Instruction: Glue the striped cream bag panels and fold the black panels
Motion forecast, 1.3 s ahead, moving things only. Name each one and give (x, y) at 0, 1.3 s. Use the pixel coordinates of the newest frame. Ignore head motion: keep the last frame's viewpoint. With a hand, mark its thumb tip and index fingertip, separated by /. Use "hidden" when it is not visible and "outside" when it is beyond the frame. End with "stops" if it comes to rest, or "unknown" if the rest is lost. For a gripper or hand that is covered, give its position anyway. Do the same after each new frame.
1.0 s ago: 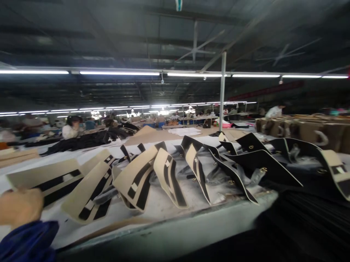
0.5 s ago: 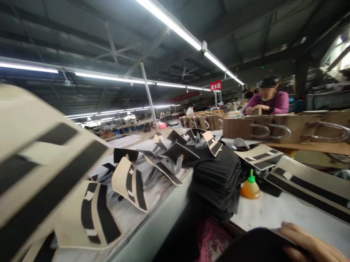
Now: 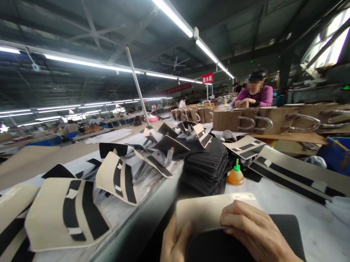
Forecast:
black bag panel: (235, 246) (225, 236)
left hand: (183, 217)/(178, 209) (191, 218)/(195, 203)
right hand: (228, 224)/(224, 227) (213, 215)/(195, 207)

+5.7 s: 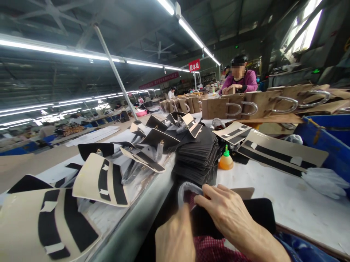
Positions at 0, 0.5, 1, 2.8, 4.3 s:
cream bag panel with black stripes: (241, 194) (205, 181) hidden hidden hidden
black bag panel: (232, 218) (204, 206) (229, 214) (226, 216) (201, 214)
left hand: (176, 218)/(186, 210) (173, 206)/(178, 208) (184, 218)/(193, 217) (201, 206)/(203, 196) (178, 208)/(167, 181)
right hand: (203, 195)/(200, 206) (238, 190)/(239, 191) (241, 174)/(244, 175) (232, 181)/(242, 195) (214, 182)/(220, 190)

